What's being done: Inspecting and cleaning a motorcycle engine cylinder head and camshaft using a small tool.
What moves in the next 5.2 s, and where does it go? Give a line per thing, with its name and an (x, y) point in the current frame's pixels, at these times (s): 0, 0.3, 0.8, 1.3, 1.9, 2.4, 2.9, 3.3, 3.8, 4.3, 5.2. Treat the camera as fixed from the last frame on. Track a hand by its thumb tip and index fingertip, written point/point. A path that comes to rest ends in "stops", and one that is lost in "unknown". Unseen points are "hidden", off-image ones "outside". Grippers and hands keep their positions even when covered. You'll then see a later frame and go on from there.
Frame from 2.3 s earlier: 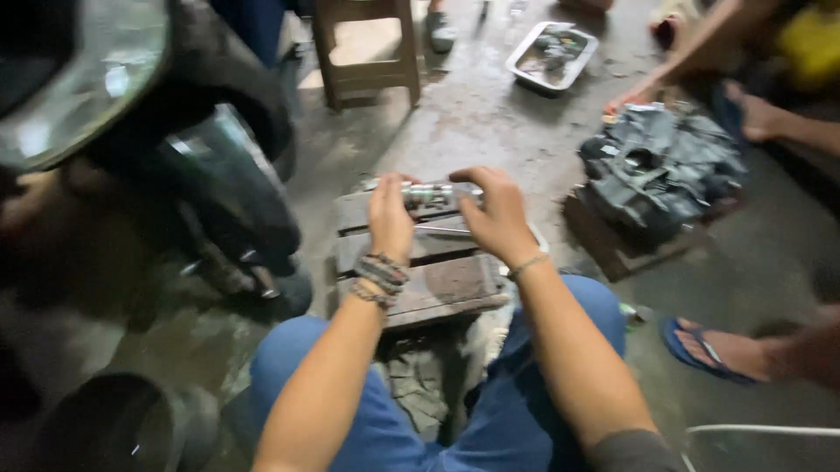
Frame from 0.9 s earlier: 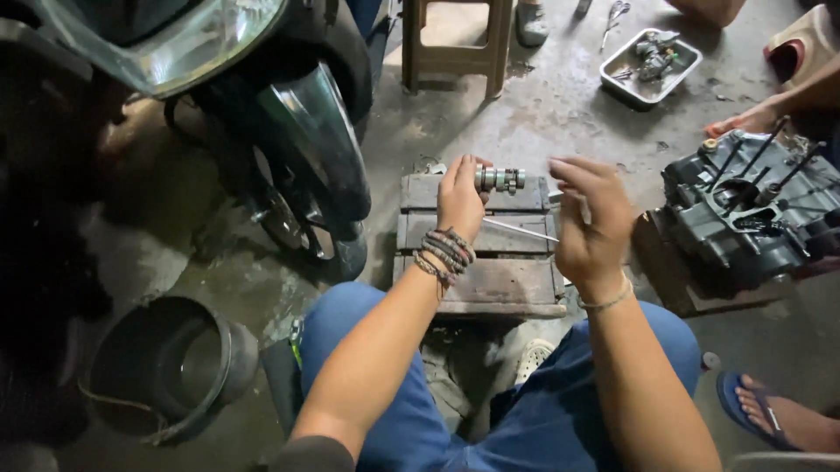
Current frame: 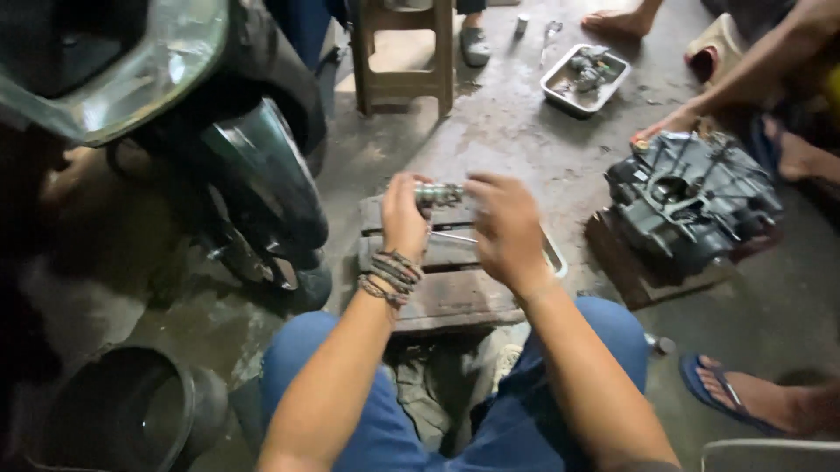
steel camshaft: (437, 195) (445, 197) (470, 179) (481, 192) (477, 225) (455, 208) (457, 204) (456, 205) (469, 212) (459, 205) (464, 206)
left hand: (409, 178)/(428, 185) (409, 174)/(436, 183) (451, 193)/(448, 185) (468, 202)/(468, 190) (467, 197)/(474, 208) (432, 182)/(442, 196) (435, 176)/(447, 186) (434, 176)/(447, 187) (455, 192)/(455, 200) (446, 186)/(445, 197) (448, 185)/(452, 191)
right hand: (487, 216)/(463, 184) (484, 222)/(475, 205) (468, 199)/(465, 181) (479, 198)/(463, 189) (498, 204)/(486, 185) (519, 182)/(501, 179) (501, 189)/(487, 191) (500, 193)/(476, 192) (465, 231)/(466, 192) (512, 194)/(476, 185) (509, 188)/(474, 190)

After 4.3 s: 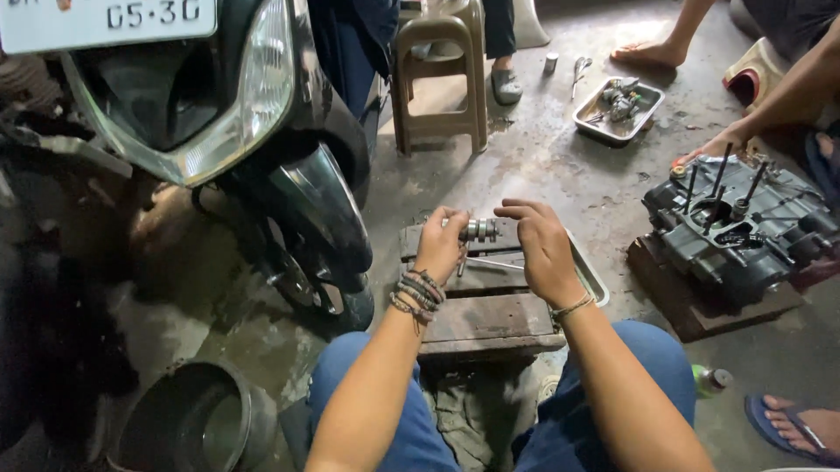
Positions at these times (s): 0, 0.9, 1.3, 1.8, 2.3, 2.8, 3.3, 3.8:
steel camshaft: (478, 229) (482, 230) (488, 238) (480, 235) (474, 238) (491, 230) (480, 252) (485, 260)
left hand: (466, 212)/(465, 223) (467, 211)/(471, 216) (471, 220)/(470, 225) (461, 216)/(464, 227) (455, 213)/(463, 227) (469, 210)/(478, 224) (457, 231)/(469, 244) (461, 238)/(472, 251)
right hand: (525, 217)/(492, 210) (522, 212)/(490, 215) (514, 226)/(481, 222) (507, 225)/(492, 208) (523, 228)/(497, 243) (539, 231)/(517, 226) (488, 268)/(483, 231) (507, 246)/(486, 237)

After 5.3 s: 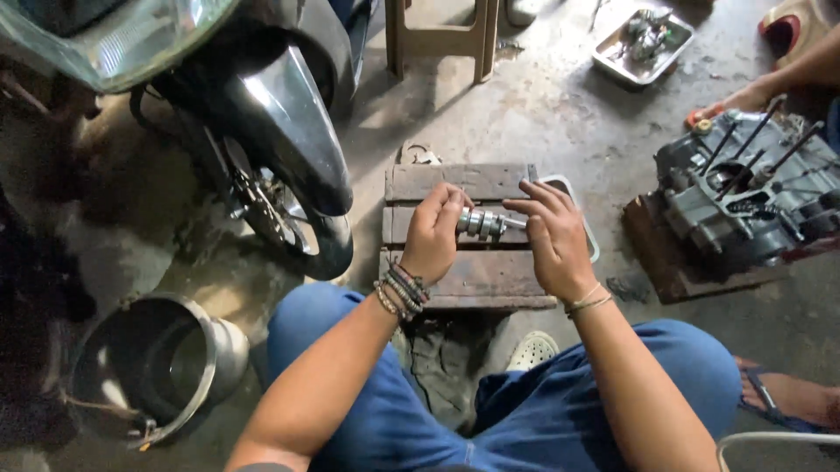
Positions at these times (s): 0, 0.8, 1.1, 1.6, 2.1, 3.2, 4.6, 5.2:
steel camshaft: (480, 224) (479, 229) (476, 231) (486, 228) (483, 226) (507, 210) (525, 192) (502, 197)
left hand: (452, 191)/(468, 212) (450, 197)/(466, 214) (453, 202)/(467, 217) (460, 197)/(473, 214) (460, 196)/(473, 211) (457, 181)/(476, 191) (430, 167)/(446, 178) (429, 165)/(442, 175)
right hand: (534, 216)/(501, 200) (513, 227)/(498, 202) (475, 263)/(485, 205) (533, 209)/(535, 192) (484, 247)/(492, 205) (528, 203)/(510, 208) (521, 197)/(525, 183) (503, 208)/(504, 187)

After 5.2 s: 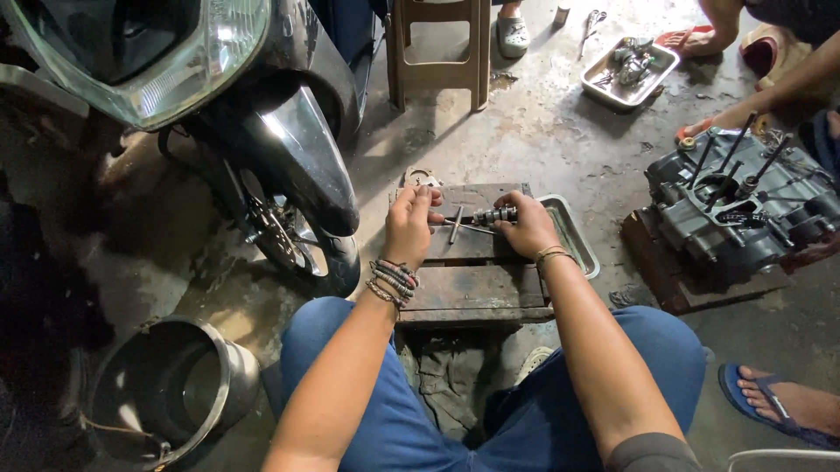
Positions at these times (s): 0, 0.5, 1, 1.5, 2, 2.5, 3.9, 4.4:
left hand: (425, 188)/(437, 196) (454, 196)/(461, 204) (494, 214)/(493, 211) (487, 161)/(492, 165) (521, 150)/(536, 160) (539, 157)/(547, 159) (527, 161)/(518, 165) (518, 172)/(512, 174)
right hand: (497, 225)/(498, 206) (500, 228)/(498, 197) (513, 228)/(519, 199) (621, 140)/(620, 141) (627, 147)/(619, 141) (645, 140)/(628, 149) (538, 190)/(569, 182) (539, 180)/(568, 164)

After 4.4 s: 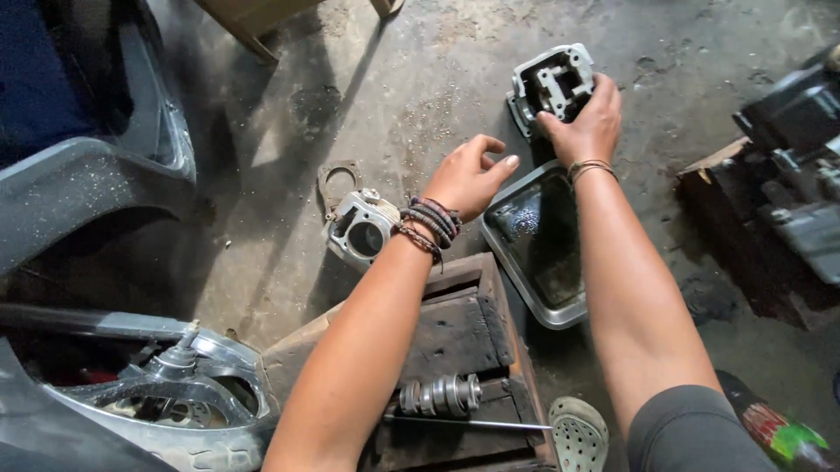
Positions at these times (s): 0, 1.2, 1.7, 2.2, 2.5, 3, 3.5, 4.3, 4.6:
aluminium cylinder head: (553, 89) (508, 196) (426, 459) (376, 416) (367, 354) (385, 351) (377, 351) (417, 426) (417, 418)
metal T-handle wrench: (466, 422) (466, 422) (466, 422) (466, 422) (469, 346) (466, 309) (505, 334) (494, 381) (497, 384)
left hand: (509, 163)/(498, 152) (407, 187)/(403, 144) outside/(342, 382) outside/(306, 360) (331, 378)/(331, 354) (347, 395)/(350, 353) (323, 381)/(349, 336) (484, 460)/(360, 392) (484, 454)/(353, 375)
right hand: (546, 116)/(594, 77) (523, 237)/(601, 143) outside/(483, 378) (526, 428)/(520, 371) (506, 364)/(511, 334) (499, 315)/(500, 312) (534, 348)/(545, 329) (469, 426)/(480, 404) (468, 420)/(477, 403)

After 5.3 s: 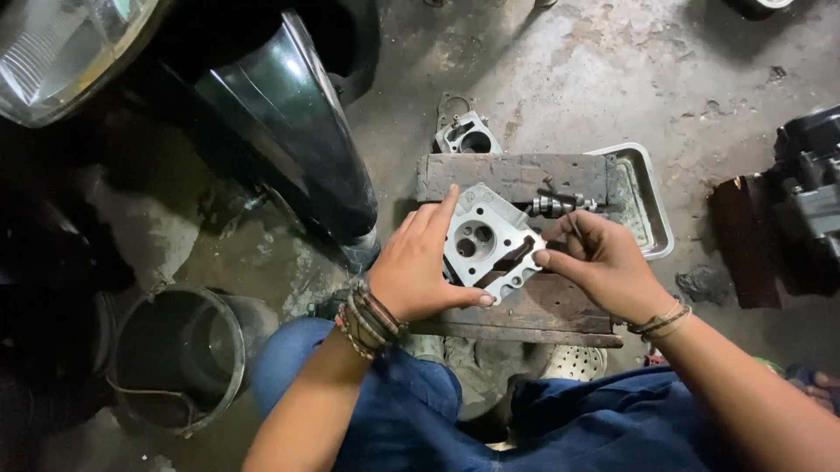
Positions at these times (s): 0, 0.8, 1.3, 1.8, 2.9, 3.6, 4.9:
aluminium cylinder head: (486, 243) (496, 257) (509, 261) (513, 265) (506, 264) (501, 254) (508, 250)
metal T-handle wrench: (572, 226) (590, 208) (672, 226) (697, 244) (693, 252) (713, 211) (629, 308)
left hand: (487, 302)/(452, 185) (458, 299)/(467, 200) (508, 323)/(448, 238) (493, 336)/(501, 209) (509, 321)/(525, 251) (490, 299)/(476, 207) (512, 285)/(487, 199)
right hand: (539, 260)/(548, 241) (550, 236)/(578, 222) (720, 182)/(654, 206) (774, 182)/(686, 205) (757, 181)/(671, 205) (783, 173)/(696, 199) (589, 300)/(579, 279)

